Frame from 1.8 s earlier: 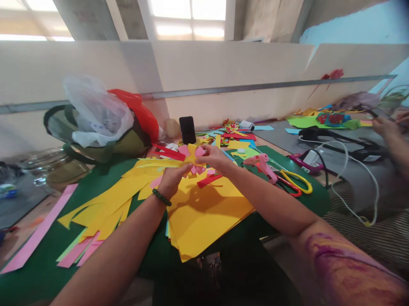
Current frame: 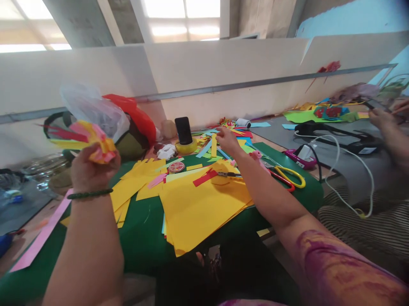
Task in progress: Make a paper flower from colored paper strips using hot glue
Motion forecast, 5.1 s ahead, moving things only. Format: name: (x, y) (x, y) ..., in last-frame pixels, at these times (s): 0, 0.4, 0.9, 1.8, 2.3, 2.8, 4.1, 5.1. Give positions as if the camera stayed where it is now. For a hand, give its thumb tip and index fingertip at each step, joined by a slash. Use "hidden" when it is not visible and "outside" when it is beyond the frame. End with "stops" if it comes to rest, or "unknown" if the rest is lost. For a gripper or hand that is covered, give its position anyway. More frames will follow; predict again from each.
pink and yellow paper flower: (99, 146) (168, 176) (147, 170) (124, 158) (156, 170) (172, 176) (180, 164) (177, 163)
left hand: (99, 146)/(97, 142) (168, 177)/(171, 167) (145, 169)/(148, 155) (125, 153)/(128, 137) (155, 168)/(160, 156) (173, 177)/(177, 167) (180, 166)/(176, 167) unknown
right hand: (217, 135)/(214, 130) (222, 119)/(222, 112) (214, 158)/(208, 154) (167, 169)/(168, 171) unknown

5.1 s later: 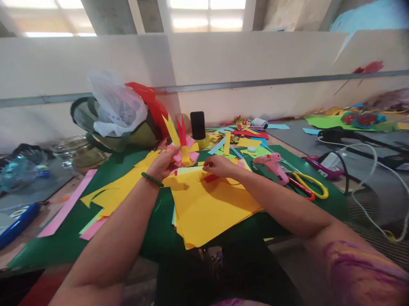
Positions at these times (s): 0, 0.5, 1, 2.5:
pink and yellow paper flower: (190, 156) (189, 155) (182, 143) (201, 160)
right hand: (205, 166)/(206, 169) (276, 138)/(281, 140) (243, 136)/(244, 142) unknown

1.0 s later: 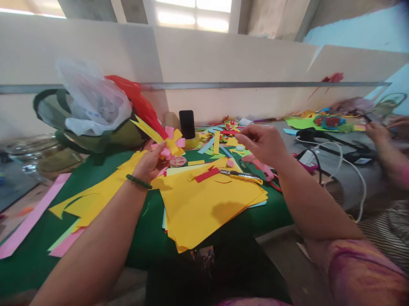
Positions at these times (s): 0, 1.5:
pink and yellow paper flower: (171, 143) (192, 160)
left hand: (169, 140)/(165, 148) (193, 160)/(186, 167)

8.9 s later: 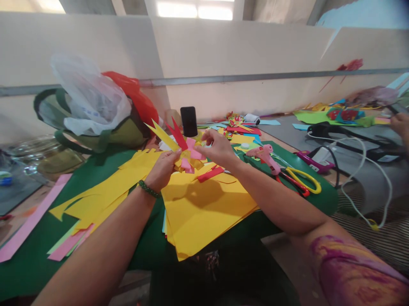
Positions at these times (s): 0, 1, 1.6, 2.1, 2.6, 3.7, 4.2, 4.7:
pink and yellow paper flower: (189, 156) (190, 157) (190, 155) (189, 155) (189, 158) (184, 156) (182, 153) (181, 150)
left hand: (185, 149)/(181, 160) (188, 149)/(184, 163) (185, 147)/(180, 161) (188, 146)/(181, 161) (187, 147)/(184, 158) (188, 157)/(185, 156) (185, 153)/(182, 153) (181, 153)/(176, 153)
right hand: (195, 146)/(201, 142) (190, 154)/(193, 149) (190, 150)/(194, 148) (192, 154)/(192, 145) (194, 156)/(191, 146) (191, 146)/(196, 137) (190, 148)/(193, 141) (271, 142)/(280, 138)

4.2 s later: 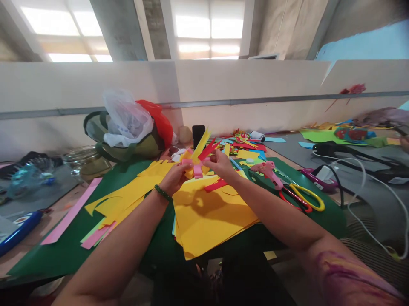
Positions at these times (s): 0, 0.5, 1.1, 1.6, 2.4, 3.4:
pink hot glue gun: (267, 172) (267, 172) (272, 163) (229, 169) (222, 168) (221, 172)
right hand: (200, 161)/(203, 155) (272, 158)/(282, 155) (266, 170)/(274, 174) (222, 179)/(220, 180) (216, 178)/(226, 183) (215, 180)/(225, 185)

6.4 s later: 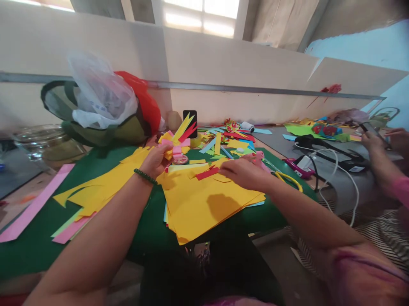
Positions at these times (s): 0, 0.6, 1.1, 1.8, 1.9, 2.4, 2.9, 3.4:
pink and yellow paper flower: (174, 146) (172, 147) (184, 151) (190, 154) (190, 154) (190, 154) (190, 154) (185, 149)
small yellow paper loop: (192, 174) (193, 176) (200, 152) (199, 158) (199, 158) (199, 158) (198, 159) (194, 153)
left hand: (174, 146)/(170, 144) (173, 146)/(168, 146) (187, 152)/(179, 158) (191, 154)/(185, 161) (191, 154)/(185, 161) (191, 155)/(185, 162) (192, 155)/(185, 161) (190, 153)/(183, 154)
right hand: (220, 171)/(225, 179) (195, 179)/(193, 177) (196, 153)/(201, 151) (199, 154)/(204, 150) (199, 154)/(204, 150) (200, 154)/(204, 152) (200, 154)/(203, 152) (207, 136)/(213, 136)

